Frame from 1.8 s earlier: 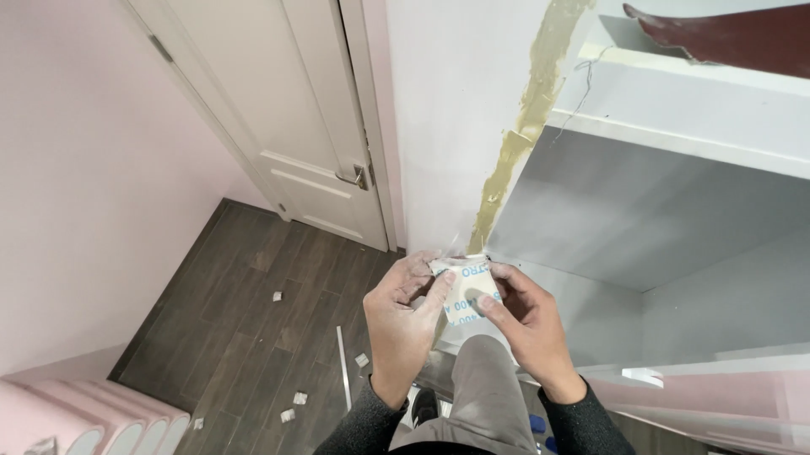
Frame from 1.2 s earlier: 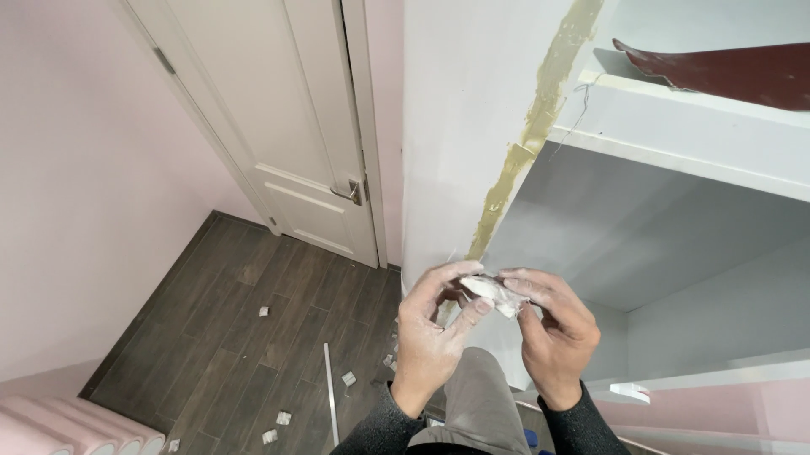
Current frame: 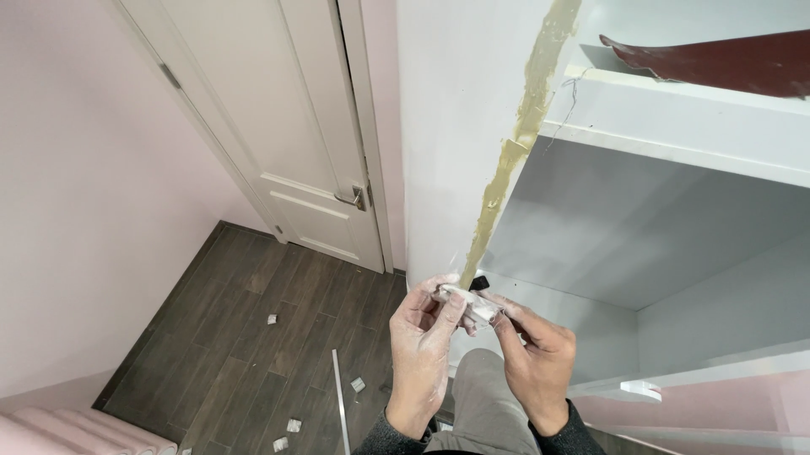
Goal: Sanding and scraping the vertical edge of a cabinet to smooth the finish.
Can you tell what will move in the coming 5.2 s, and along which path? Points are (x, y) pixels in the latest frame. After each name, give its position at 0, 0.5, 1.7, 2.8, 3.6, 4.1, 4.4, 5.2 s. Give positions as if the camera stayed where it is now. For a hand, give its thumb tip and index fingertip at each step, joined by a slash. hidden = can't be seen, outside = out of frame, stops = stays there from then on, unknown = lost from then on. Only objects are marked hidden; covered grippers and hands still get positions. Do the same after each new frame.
small folded piece of sandpaper: (470, 303) (469, 309) (752, 60) outside outside (576, 12) (579, 6) outside
left hand: (462, 295)/(461, 280) (468, 305)/(455, 297) (591, 210)/(565, 170) (616, 87)/(641, 69) (604, 122)/(622, 93) (594, 119)/(610, 111) (587, 121)/(596, 119) (586, 126)/(587, 134)
right hand: (499, 312)/(490, 297) (480, 328)/(489, 302) (713, 67)/(717, 105) outside/(617, 7) outside/(626, 16) (564, 4)/(596, 59) outside/(599, 55) outside/(605, 28)

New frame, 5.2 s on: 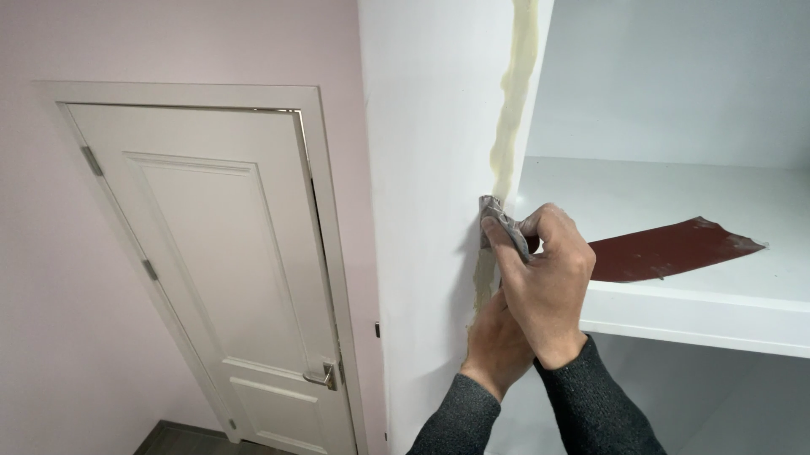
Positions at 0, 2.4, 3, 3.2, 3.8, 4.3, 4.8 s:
small folded piece of sandpaper: (502, 224) (494, 260) (493, 261) (492, 259) (501, 254) (484, 265) (493, 247)
right hand: (494, 230)/(519, 255) (482, 259)/(508, 283) (482, 260)/(504, 285) (481, 256)/(503, 283) (487, 255)/(528, 282) (475, 268)/(497, 283) (485, 244)/(515, 266)

